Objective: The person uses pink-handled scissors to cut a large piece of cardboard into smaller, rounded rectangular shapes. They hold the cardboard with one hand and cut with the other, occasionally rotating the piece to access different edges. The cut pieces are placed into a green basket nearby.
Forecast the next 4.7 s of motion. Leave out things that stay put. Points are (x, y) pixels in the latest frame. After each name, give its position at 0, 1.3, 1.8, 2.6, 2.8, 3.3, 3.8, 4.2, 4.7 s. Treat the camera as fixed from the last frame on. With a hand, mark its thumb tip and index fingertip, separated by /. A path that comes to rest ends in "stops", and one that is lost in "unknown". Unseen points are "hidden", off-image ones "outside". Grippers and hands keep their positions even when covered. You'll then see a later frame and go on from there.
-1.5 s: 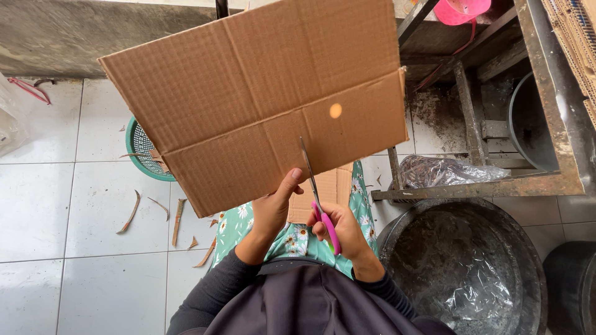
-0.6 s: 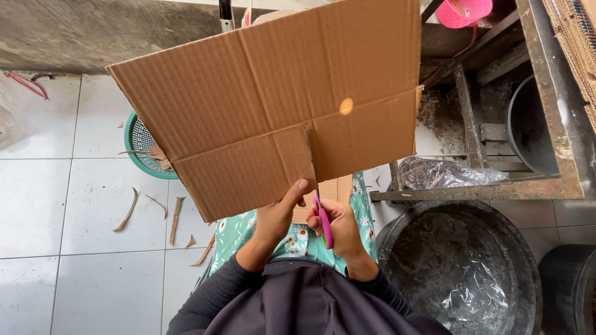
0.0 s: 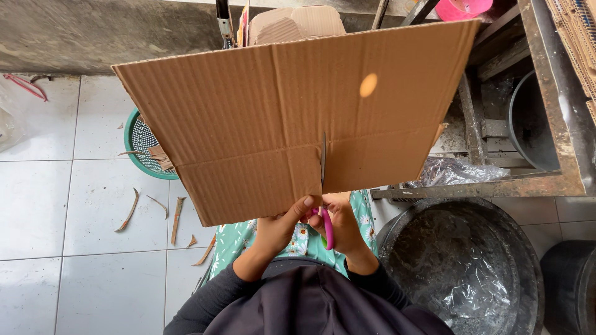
pink-handled scissors: (324, 200) (314, 198) (311, 194) (316, 223) (317, 213) (330, 196) (343, 191) (334, 193) (330, 193)
brown cardboard sheet: (293, 121) (276, 126) (317, 126) (206, 99) (267, 107) (308, 141) (320, 140) (302, 150) (294, 145)
left hand: (307, 200)/(309, 203) (292, 200)/(295, 203) (277, 190)/(278, 188) (254, 173)/(253, 168) (284, 189)/(285, 186) (304, 215)/(306, 215) (167, 206)/(194, 152) (213, 153)/(217, 146) (206, 156)/(212, 146)
right hand: (309, 220)/(302, 208) (307, 215)/(295, 212) (309, 217)/(292, 212) (346, 252)/(310, 260) (335, 241)/(316, 243) (330, 224)/(307, 191) (337, 214)/(322, 184) (325, 208)/(313, 190) (326, 216)/(305, 193)

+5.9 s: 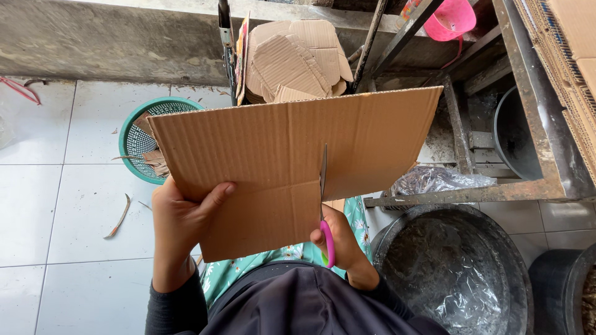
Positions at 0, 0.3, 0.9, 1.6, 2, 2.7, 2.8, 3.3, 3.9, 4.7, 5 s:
pink-handled scissors: (322, 209) (322, 208) (323, 203) (322, 197) (318, 199) (309, 193) (310, 189) (310, 178) (327, 164) (257, 167) (242, 163)
brown cardboard sheet: (291, 169) (288, 169) (289, 178) (284, 182) (267, 196) (259, 202) (259, 201) (259, 212) (263, 159) (163, 142) (148, 156)
creased rectangular cardboard piece: hidden hidden hidden hidden (353, 169) (341, 175) (342, 176) (329, 179) stops
left hand: (229, 184)/(215, 173) (227, 184)/(215, 173) (232, 191)/(220, 176) (238, 197)/(229, 185) (241, 199)/(233, 187) (243, 197)/(237, 187) (242, 197)/(237, 186) (243, 202)/(239, 193) (266, 232)/(271, 195) (204, 196)/(216, 178) (214, 192)/(220, 178)
right hand: (316, 235)/(296, 206) (314, 235)/(299, 212) (317, 222)/(300, 207) (314, 214)/(309, 222) (316, 209)/(316, 226) (306, 203)/(305, 215) (308, 199)/(306, 213) (307, 187)/(306, 204) (298, 179)/(307, 174) (257, 182)/(237, 181) (241, 179)/(230, 186)

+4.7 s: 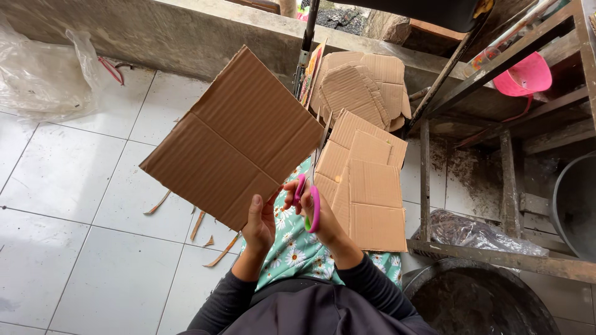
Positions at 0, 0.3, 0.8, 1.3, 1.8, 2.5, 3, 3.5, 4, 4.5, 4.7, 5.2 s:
pink-handled scissors: (310, 181) (297, 174) (289, 179) (285, 178) (280, 166) (261, 148) (243, 158) (243, 155) (254, 150) (305, 134) (305, 133) (258, 172)
brown cardboard sheet: (233, 140) (214, 149) (199, 141) (204, 145) (185, 129) (179, 111) (157, 123) (165, 132) (157, 133) (225, 128) (237, 123) (167, 95)
left hand: (254, 197)/(268, 182) (262, 195)/(269, 183) (266, 163)/(272, 166) (265, 162)/(276, 168) (254, 156)/(255, 149) (229, 136)/(235, 140) (217, 136)/(213, 131) (222, 144)/(218, 140) (217, 151)/(214, 145) (223, 182)/(223, 169) (225, 172)/(222, 154) (212, 149)/(193, 139)
right hand: (308, 195)/(286, 190) (295, 189)/(280, 193) (290, 198)/(271, 206) (281, 197)/(275, 203) (275, 181)/(272, 192) (256, 153)/(257, 168) (238, 164)/(240, 176) (237, 163)/(239, 177) (249, 159)/(245, 170) (284, 148)/(287, 143) (286, 146)/(289, 142) (259, 193)/(248, 189)

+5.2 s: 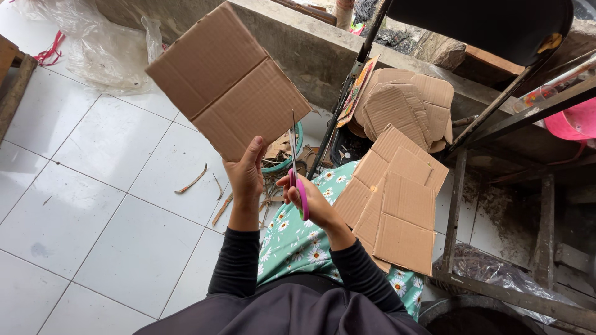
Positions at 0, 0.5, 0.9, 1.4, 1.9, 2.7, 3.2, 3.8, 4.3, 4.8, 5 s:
pink-handled scissors: (294, 169) (298, 169) (303, 167) (312, 163) (322, 162) (324, 165) (313, 171) (298, 177) (303, 173) (298, 164) (295, 163)
brown cardboard sheet: (228, 84) (225, 87) (232, 88) (239, 87) (252, 102) (253, 95) (240, 100) (230, 97) (256, 101) (247, 104) (239, 101)
left hand: (257, 140)/(241, 129) (259, 149)/(245, 131) (277, 144)/(262, 131) (246, 148)/(251, 139) (284, 157)/(284, 152) (278, 168)/(281, 161) (245, 173)/(249, 169) (274, 167)/(270, 148) (285, 161)/(287, 165) (278, 164)/(278, 158) (276, 159)/(276, 156)
right hand: (294, 188)/(281, 184) (296, 185)/(289, 191) (303, 182)/(287, 189) (310, 179)/(298, 181) (322, 173)/(301, 175) (318, 177)/(304, 179) (305, 192)/(296, 188) (290, 195)/(290, 200) (291, 190)/(287, 186) (284, 172)/(282, 176) (285, 175)/(282, 178)

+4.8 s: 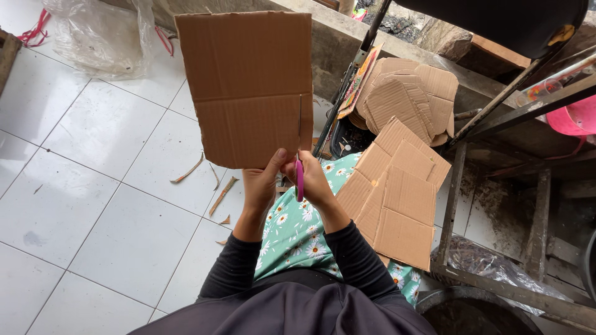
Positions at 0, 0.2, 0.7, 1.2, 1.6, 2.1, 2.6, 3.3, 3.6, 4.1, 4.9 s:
pink-handled scissors: (299, 154) (296, 153) (294, 152) (323, 155) (296, 171) (307, 166) (299, 176) (323, 148) (320, 148) (323, 142) (328, 133)
brown cardboard sheet: (249, 90) (241, 87) (241, 90) (180, 74) (217, 77) (198, 76) (208, 77) (264, 102) (262, 98) (266, 102) (274, 116)
left hand: (279, 153)/(279, 148) (277, 148)/(277, 145) (270, 149)/(274, 151) (232, 131)/(232, 130) (248, 139)/(249, 142) (248, 141)/(250, 141) (255, 144)/(257, 142) (299, 172)/(304, 170) (295, 172)/(300, 170) (296, 175)/(302, 173) (300, 181)/(304, 179)
right hand: (286, 162)/(282, 165) (286, 165)/(282, 168) (286, 166)/(285, 169) (335, 163)/(296, 179) (312, 185)/(286, 203) (317, 181)/(295, 195) (308, 188)/(296, 202) (317, 168)/(301, 156) (314, 165)/(300, 163) (316, 160)/(309, 163) (318, 148)/(317, 159)

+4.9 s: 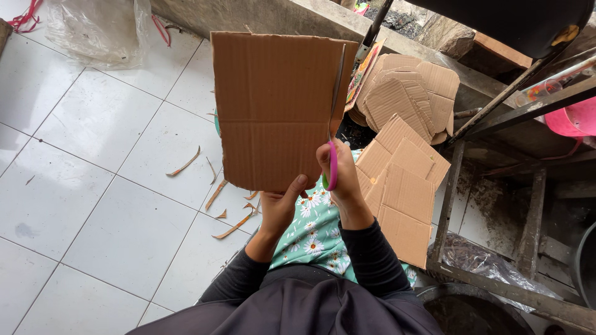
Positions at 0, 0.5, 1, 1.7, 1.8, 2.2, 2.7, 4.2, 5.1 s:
pink-handled scissors: (332, 130) (343, 127) (353, 118) (325, 110) (317, 108) (302, 117) (288, 114) (320, 123) (328, 126)
brown cardboard sheet: (277, 112) (291, 110) (293, 104) (241, 79) (234, 78) (225, 76) (218, 82) (245, 84) (250, 75)
left hand: (302, 177)/(305, 175) (304, 177)/(307, 175) (294, 175)/(296, 171) (213, 151)/(222, 142) (219, 155)/(225, 125) (269, 99)/(259, 88) (252, 98)/(244, 92) (275, 132)/(268, 120) (285, 140)/(281, 125)
right hand: (321, 145)/(320, 156) (336, 141)/(331, 156) (347, 136)/(334, 146) (315, 127)/(313, 137) (309, 124)/(305, 135) (295, 127)/(290, 137) (283, 121)/(282, 134) (309, 138)/(313, 146) (314, 141)/(313, 135)

